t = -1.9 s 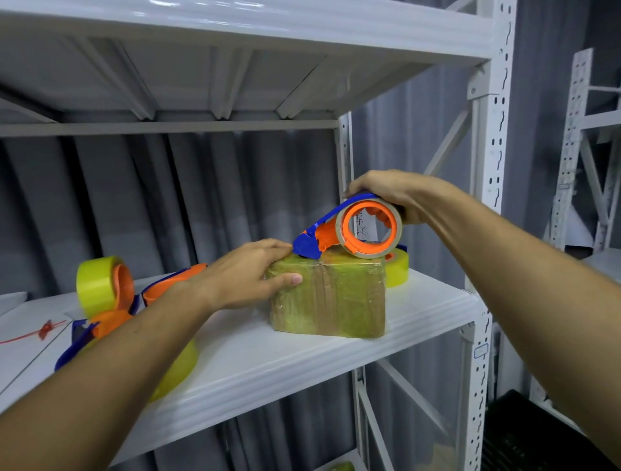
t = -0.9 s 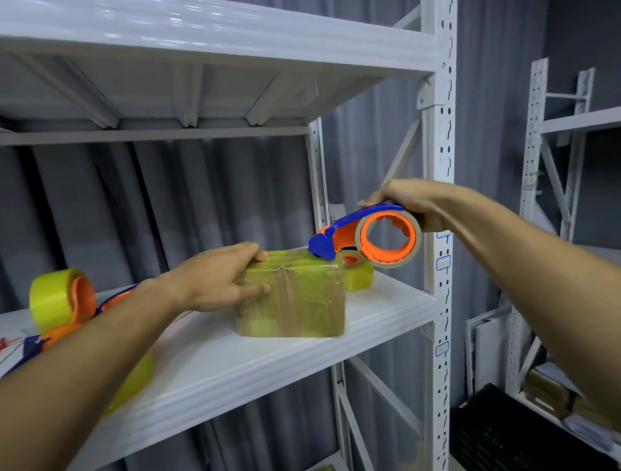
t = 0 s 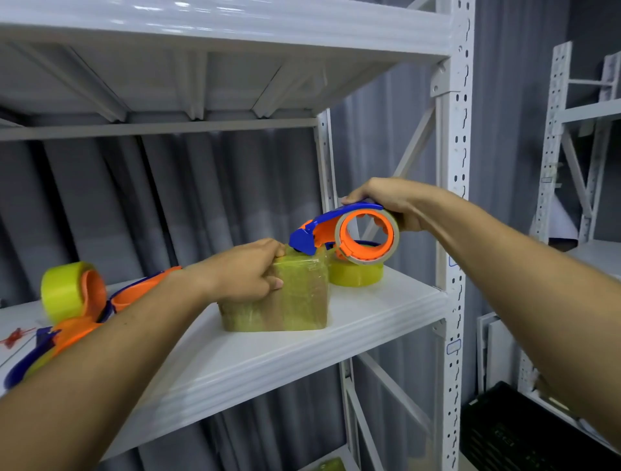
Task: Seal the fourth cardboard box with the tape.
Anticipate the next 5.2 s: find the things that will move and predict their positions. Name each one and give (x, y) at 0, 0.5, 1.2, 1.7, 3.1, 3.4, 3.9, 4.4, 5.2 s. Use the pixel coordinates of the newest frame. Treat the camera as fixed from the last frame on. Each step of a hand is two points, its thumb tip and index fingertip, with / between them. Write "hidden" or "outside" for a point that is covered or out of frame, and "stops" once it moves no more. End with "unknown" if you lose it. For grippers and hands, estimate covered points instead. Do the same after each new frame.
blue and orange tape dispenser: (348, 231) (371, 232) (391, 232) (392, 237) (373, 246) (366, 262) (383, 249) (394, 229) (345, 222)
left hand: (284, 283)/(288, 259) (303, 274)/(301, 247) (305, 276)/(319, 241) (310, 275)/(318, 245) (324, 266)/(333, 240) (322, 267)/(325, 245) (327, 249)/(323, 248) (312, 265)/(313, 249) (271, 257)/(283, 248)
right hand: (341, 201)/(347, 216) (363, 199)/(364, 211) (383, 205)/(389, 219) (386, 209)/(391, 223) (347, 229)/(363, 227) (345, 242)/(361, 241) (365, 224)/(381, 225) (377, 200)/(393, 205) (333, 183)/(339, 196)

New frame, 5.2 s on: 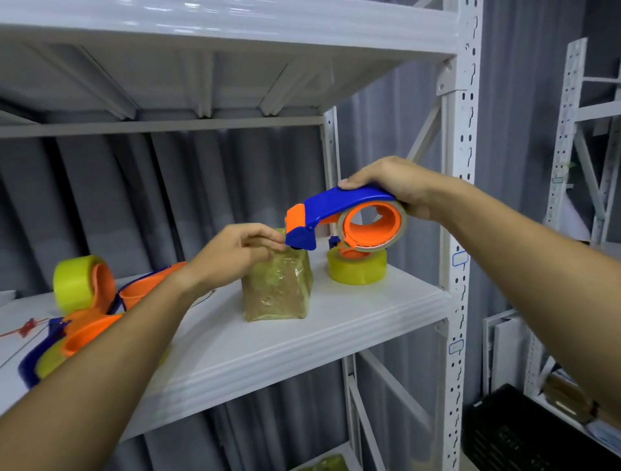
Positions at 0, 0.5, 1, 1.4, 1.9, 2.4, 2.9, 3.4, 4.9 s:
blue and orange tape dispenser: (347, 219) (297, 226) (289, 230) (315, 225) (324, 236) (326, 238) (323, 239) (359, 238) (359, 246)
left hand: (274, 254)/(286, 245) (244, 236)/(259, 237) (237, 253)/(244, 257) (231, 235)/(229, 255) (240, 249)/(232, 250) (241, 254)/(254, 248) (255, 262)/(257, 253) (260, 262)/(258, 255) (299, 252)/(306, 242)
right hand: (336, 181)/(342, 194) (294, 188)/(298, 205) (285, 194)/(297, 212) (310, 187)/(323, 207) (317, 202)/(324, 217) (320, 204)/(324, 216) (316, 206)/(322, 219) (355, 207)/(361, 223) (338, 218)/(362, 226)

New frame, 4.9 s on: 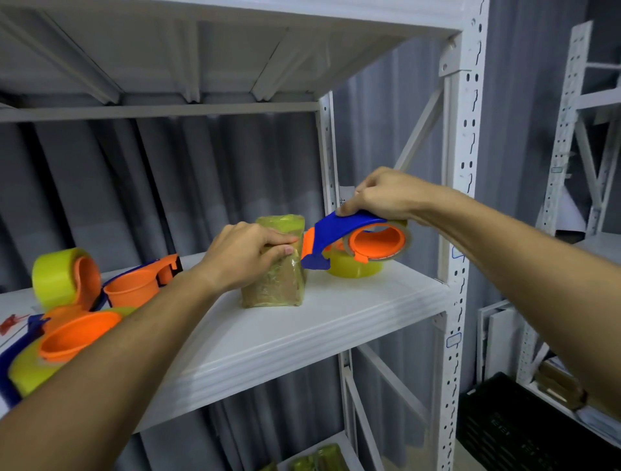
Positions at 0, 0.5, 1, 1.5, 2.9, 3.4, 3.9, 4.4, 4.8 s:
blue and orange tape dispenser: (355, 238) (340, 236) (329, 238) (358, 259) (347, 221) (335, 214) (331, 207) (314, 213) (289, 214)
yellow-taped cardboard box with label: (277, 263) (275, 266) (276, 267) (280, 262) (269, 264) (248, 269) (256, 271) (280, 274) (278, 271)
left hand: (293, 244)/(300, 234) (291, 245)/(300, 239) (291, 243)/(304, 242) (290, 248)/(294, 243) (263, 250)/(269, 239) (204, 246)/(235, 235) (249, 234)/(243, 247) (252, 237)/(269, 235) (229, 227)/(247, 228)
right hand: (333, 208)/(359, 216) (314, 206)/(334, 207) (289, 198)/(309, 194) (322, 217)/(342, 212) (332, 187)/(350, 199) (317, 177)/(332, 190) (316, 163)/(330, 176) (304, 170)/(313, 183) (280, 171)/(290, 188)

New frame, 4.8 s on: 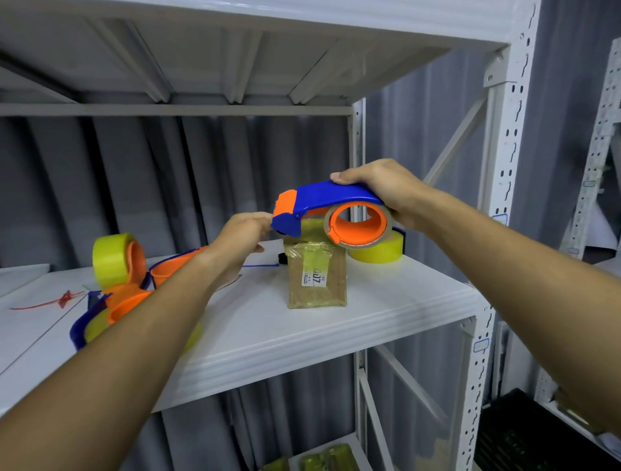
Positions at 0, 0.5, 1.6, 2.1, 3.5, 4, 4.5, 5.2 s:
blue and orange tape dispenser: (334, 212) (340, 210) (374, 224) (375, 227) (397, 227) (397, 228) (411, 230) (390, 224)
left hand: (275, 221)/(291, 223) (287, 224)/(299, 229) (277, 233)/(277, 248) (284, 235)/(263, 230) (322, 235)/(323, 225) (324, 242)/(326, 233) (335, 236)/(342, 225) (335, 235)/(336, 227)
right hand: (330, 171)/(336, 187) (338, 170)/(343, 186) (369, 186)/(376, 202) (369, 189)/(374, 204) (390, 190)/(404, 210) (393, 194)/(406, 213) (398, 199)/(420, 211) (367, 198)/(389, 200)

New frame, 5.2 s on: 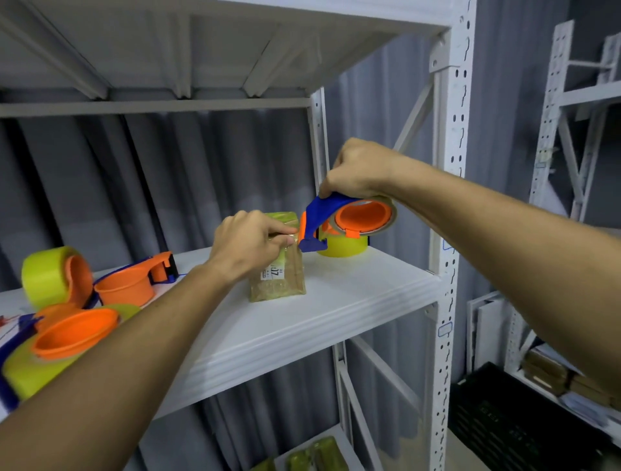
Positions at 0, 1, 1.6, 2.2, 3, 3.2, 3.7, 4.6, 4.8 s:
blue and orange tape dispenser: (344, 218) (342, 250) (335, 236) (339, 233) (330, 237) (328, 243) (354, 272) outside outside
yellow-taped cardboard box with label: (277, 259) (279, 254) (284, 251) (283, 247) (279, 254) (279, 254) (263, 262) outside outside
left hand: (292, 232)/(293, 223) (289, 239)/(290, 231) (297, 230)/(283, 230) (296, 229)/(261, 216) (288, 234)/(234, 234) (284, 241)/(236, 234) (280, 259)/(198, 241) outside outside
right hand: (318, 192)/(341, 193) (324, 220)/(341, 213) (320, 208)/(336, 208) (321, 205)/(339, 204) (315, 206)/(337, 212) (317, 210)/(342, 218) (338, 230)/(372, 238) outside outside

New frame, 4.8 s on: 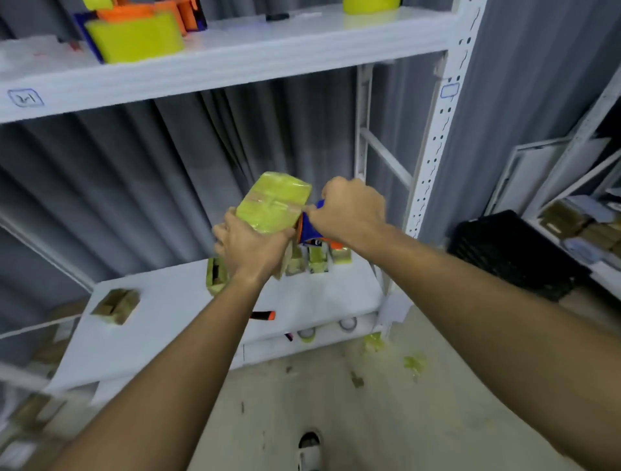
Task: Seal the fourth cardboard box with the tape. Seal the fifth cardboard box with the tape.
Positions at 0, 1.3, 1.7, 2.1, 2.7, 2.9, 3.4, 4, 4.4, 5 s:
blue and orange tape dispenser: (316, 229) (264, 262) (268, 255) (267, 251) (224, 260) (196, 280) (132, 315) (129, 304) (128, 296) (118, 299)
yellow-taped cardboard box with label: (273, 210) (248, 263) (251, 261) (252, 262) (257, 258) (257, 258) (257, 258) hidden hidden hidden
small open cardboard box: (116, 306) (116, 306) (116, 306) (116, 306) (116, 306) (116, 306) (116, 306) (119, 304) (121, 307) (133, 313)
left hand: (295, 226)/(240, 210) (259, 266)/(233, 269) (264, 261)/(237, 265) (262, 260)/(239, 264) (220, 274)/(217, 277) (186, 293)/(181, 296) (120, 325)/(115, 327) (125, 309)/(110, 297) (125, 299)/(119, 295) (120, 298)/(97, 306)
right hand: (308, 204)/(329, 209) (262, 258)/(270, 262) (266, 250)/(273, 254) (266, 247)/(273, 250) (220, 256)/(231, 256) (193, 276)/(203, 275) (128, 310)/(140, 308) (126, 299)/(136, 298) (127, 292)/(136, 292) (118, 294)/(126, 296)

